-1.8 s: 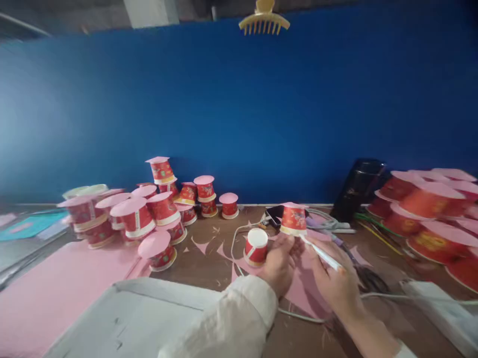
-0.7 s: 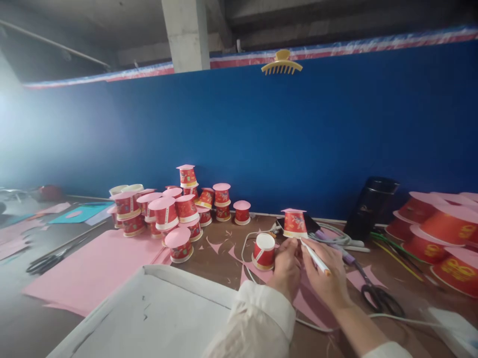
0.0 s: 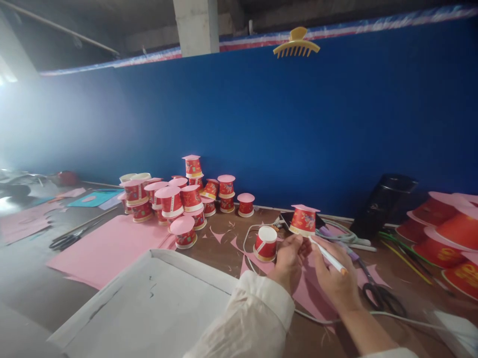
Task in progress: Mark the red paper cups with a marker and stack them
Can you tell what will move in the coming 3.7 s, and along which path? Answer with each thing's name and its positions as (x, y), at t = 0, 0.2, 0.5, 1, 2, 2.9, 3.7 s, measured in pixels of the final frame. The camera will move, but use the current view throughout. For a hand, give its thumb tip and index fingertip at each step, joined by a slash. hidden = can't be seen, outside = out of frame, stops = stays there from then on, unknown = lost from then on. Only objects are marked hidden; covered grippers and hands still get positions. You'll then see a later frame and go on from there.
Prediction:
red paper cup with pink top: (303, 220) (304, 220) (306, 222) (314, 226) (313, 226) (315, 228) (317, 228)
white marker with orange end: (328, 257) (328, 255) (334, 257) (333, 255) (347, 257) (347, 253) (343, 253)
left hand: (305, 233)/(303, 235) (304, 232)/(303, 235) (302, 231)/(302, 236) (315, 235)/(313, 243) (305, 230)/(305, 235) (306, 232)/(307, 234) (309, 233)/(309, 237)
right hand: (314, 246)/(311, 237) (315, 246)/(313, 239) (319, 247)/(316, 239) (319, 247)/(315, 239) (327, 245)/(324, 240) (327, 245)/(325, 241) (324, 246)/(320, 241)

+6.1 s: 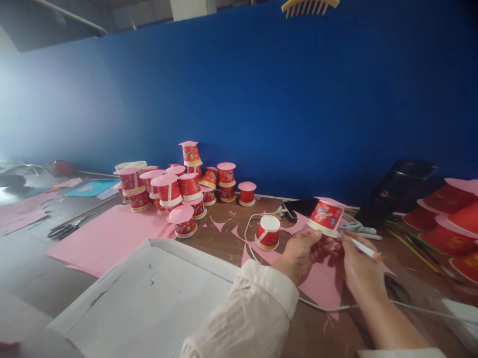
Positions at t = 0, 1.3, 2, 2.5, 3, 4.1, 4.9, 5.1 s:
red paper cup with pink top: (326, 216) (320, 215) stops
white marker with orange end: (361, 247) (348, 243) (359, 242) (362, 244) (354, 245) (357, 246) (354, 245) (349, 245)
right hand: (341, 229)/(342, 230) (328, 234)/(326, 229) (334, 231)/(334, 230) (336, 231)/(337, 231) (331, 232)/(332, 230) (332, 232)/(334, 231) (330, 234)/(329, 230) (327, 234)/(325, 231)

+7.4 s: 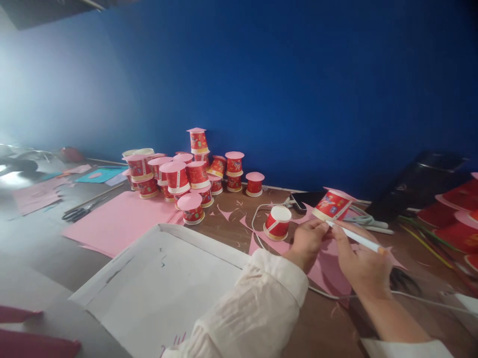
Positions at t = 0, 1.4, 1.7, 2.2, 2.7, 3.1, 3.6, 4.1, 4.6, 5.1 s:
white marker with orange end: (358, 238) (364, 237) (367, 238) (366, 237) (361, 236) (361, 237) (383, 240) (365, 238) (364, 237) (357, 236)
left hand: (336, 218)/(333, 226) (329, 217)/(327, 221) (328, 216)/(325, 220) (328, 216)/(326, 222) (328, 215)/(326, 221) (329, 215)/(326, 222) (319, 217)/(321, 219) (322, 219)/(323, 219) (326, 216)/(325, 220) (328, 215)/(324, 220)
right hand: (338, 227)/(336, 221) (342, 227)/(339, 221) (344, 227)/(341, 222) (343, 227)/(339, 221) (341, 227)/(337, 221) (339, 227)/(336, 221) (356, 225)/(354, 221) (342, 226)/(340, 221) (340, 227)/(338, 221) (337, 228)/(334, 221)

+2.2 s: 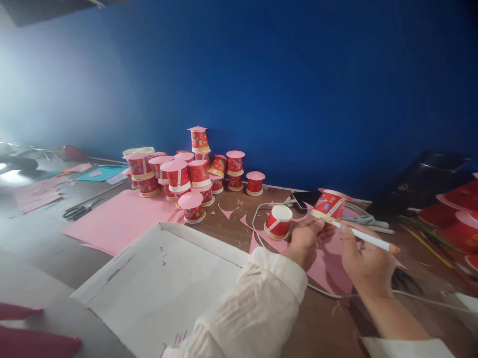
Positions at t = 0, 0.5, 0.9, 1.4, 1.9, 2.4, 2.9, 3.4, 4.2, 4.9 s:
white marker with orange end: (367, 237) (362, 236) (362, 237) (384, 239) (366, 237) (365, 237) (358, 236) (360, 236) (366, 238) (365, 239)
left hand: (329, 215)/(327, 221) (329, 214)/(326, 220) (330, 214)/(327, 221) (320, 216)/(322, 219) (323, 218)/(324, 219) (327, 216)/(326, 220) (329, 214)/(325, 219) (332, 214)/(330, 222) (332, 223)/(335, 229) (332, 225)/(336, 230)
right hand: (344, 227)/(340, 220) (342, 226)/(338, 220) (340, 227)/(337, 221) (357, 224)/(355, 221) (343, 226)/(341, 221) (341, 226)/(339, 221) stops

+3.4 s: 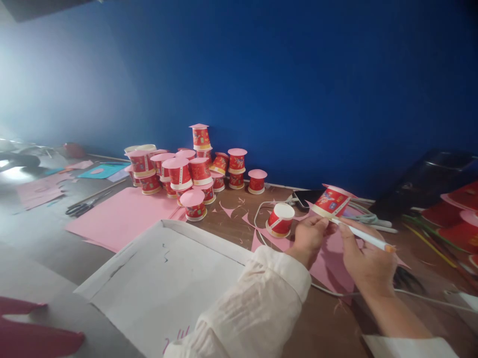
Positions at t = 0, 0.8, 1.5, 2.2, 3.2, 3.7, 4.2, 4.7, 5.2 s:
red paper cup with pink top: (332, 202) (335, 204) (338, 205) (329, 198) (359, 206) (336, 159) (255, 172) (265, 186) (259, 189)
white marker with orange end: (364, 235) (370, 237) (369, 238) (375, 238) hidden hidden (356, 228) (361, 231) (362, 232)
left hand: (335, 213)/(333, 221) (335, 222)/(338, 227) (335, 223)/(339, 229) (321, 212)/(323, 214) (343, 214)/(344, 219) (321, 176)/(316, 185) (252, 187)/(249, 188) (256, 194)/(254, 195) (249, 200)/(248, 198)
right hand: (344, 226)/(340, 219) (345, 225)/(341, 219) (344, 225)/(340, 221) (354, 221)/(354, 219) unknown

